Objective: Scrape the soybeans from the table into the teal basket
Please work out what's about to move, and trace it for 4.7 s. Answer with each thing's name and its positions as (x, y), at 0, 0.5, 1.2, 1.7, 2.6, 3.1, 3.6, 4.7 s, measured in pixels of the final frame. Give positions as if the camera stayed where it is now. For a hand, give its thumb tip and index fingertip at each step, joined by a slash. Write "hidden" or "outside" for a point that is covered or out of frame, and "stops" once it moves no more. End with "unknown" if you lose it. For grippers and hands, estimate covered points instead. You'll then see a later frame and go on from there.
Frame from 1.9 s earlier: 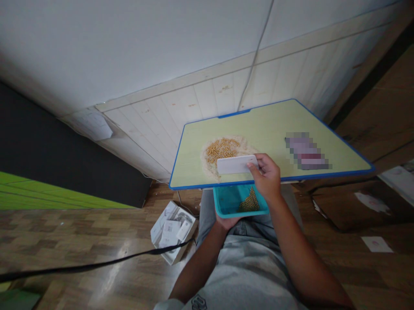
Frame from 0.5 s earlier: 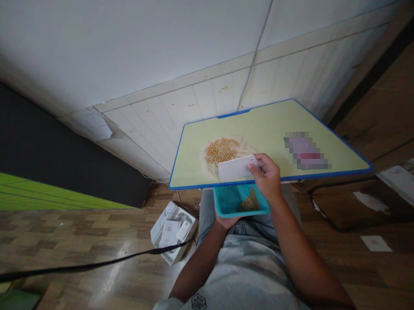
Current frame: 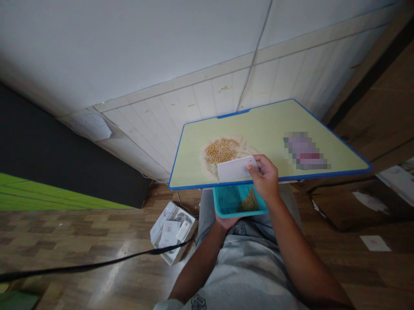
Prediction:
white flat scraper card: (237, 169) (233, 171) (239, 168) (232, 170) (234, 167) (247, 148) (242, 145) (238, 153)
right hand: (246, 165)/(248, 164) (242, 167)/(244, 165) (247, 164)/(250, 163) (242, 166)/(244, 165) (244, 165)/(246, 164) (256, 150)/(258, 148) (250, 145)/(251, 142) (247, 152)/(247, 149)

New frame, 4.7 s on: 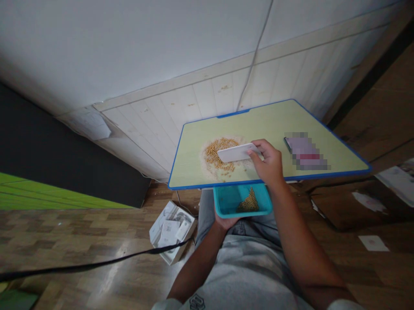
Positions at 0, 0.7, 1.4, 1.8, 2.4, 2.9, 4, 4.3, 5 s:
white flat scraper card: (237, 152) (239, 160) (237, 165) (239, 167) (243, 168) (244, 167) (246, 166) (239, 166) (257, 157)
right hand: (247, 151)/(247, 148) (248, 158)/(250, 156) (245, 161)/(248, 160) (247, 162)/(250, 161) (250, 164)/(254, 162) (251, 164)/(255, 162) (254, 162)/(257, 159) (247, 162)/(250, 160) (266, 156)/(271, 154)

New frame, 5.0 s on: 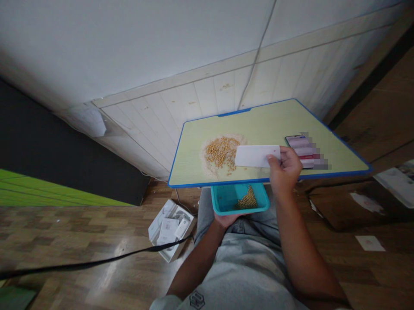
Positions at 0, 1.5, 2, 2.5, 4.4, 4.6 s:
white flat scraper card: (257, 156) (263, 158) (265, 158) (258, 161) (248, 160) (244, 161)
right hand: (266, 155)/(271, 153) (272, 158)/(279, 154) (274, 158)/(279, 154) (268, 159)/(273, 156) (258, 158)/(261, 156) (253, 160)/(255, 157)

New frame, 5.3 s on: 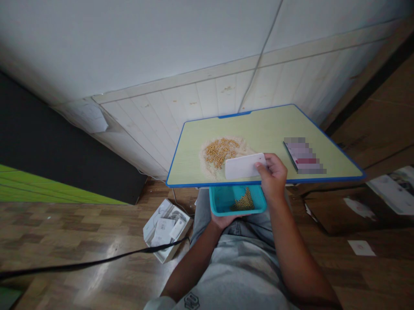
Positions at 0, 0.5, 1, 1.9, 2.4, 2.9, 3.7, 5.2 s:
white flat scraper card: (246, 166) (250, 159) (251, 163) (250, 167) (248, 162) (247, 165) (239, 162) (243, 164)

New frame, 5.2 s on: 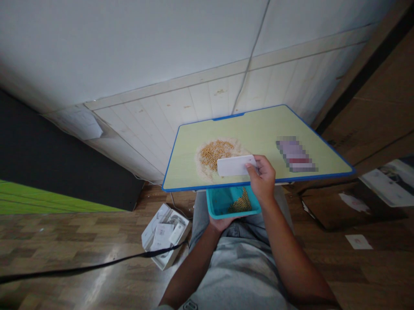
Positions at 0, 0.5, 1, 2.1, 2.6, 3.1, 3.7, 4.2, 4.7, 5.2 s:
white flat scraper card: (236, 165) (235, 168) (238, 168) (244, 164) (249, 163) (251, 163) (248, 159) (242, 160) (241, 153) (241, 152)
right hand: (245, 164)/(247, 161) (244, 166)/(246, 164) (247, 164)/(249, 163) (252, 166)/(260, 168) (257, 165)/(267, 167) (260, 164)/(268, 166) (257, 162)/(262, 164) (251, 162)/(252, 163) (250, 154)/(251, 154) (249, 152)/(250, 151)

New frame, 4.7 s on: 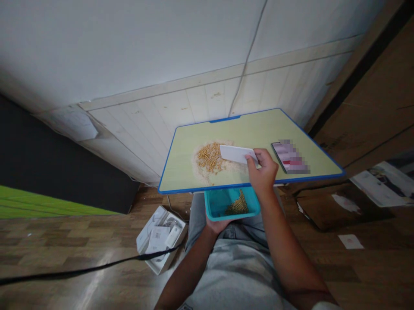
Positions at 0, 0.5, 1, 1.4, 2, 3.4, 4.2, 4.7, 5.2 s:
white flat scraper card: (238, 155) (238, 154) (240, 159) (238, 160) (238, 163) (244, 165) (241, 166) (238, 169) (241, 170)
right hand: (247, 156)/(248, 156) (246, 154)/(246, 153) (249, 158)/(250, 156) (247, 160)/(248, 158) (247, 162)/(249, 160) (252, 163)/(255, 161) (250, 163)/(252, 162) (246, 165)/(248, 164) (249, 165)/(251, 163)

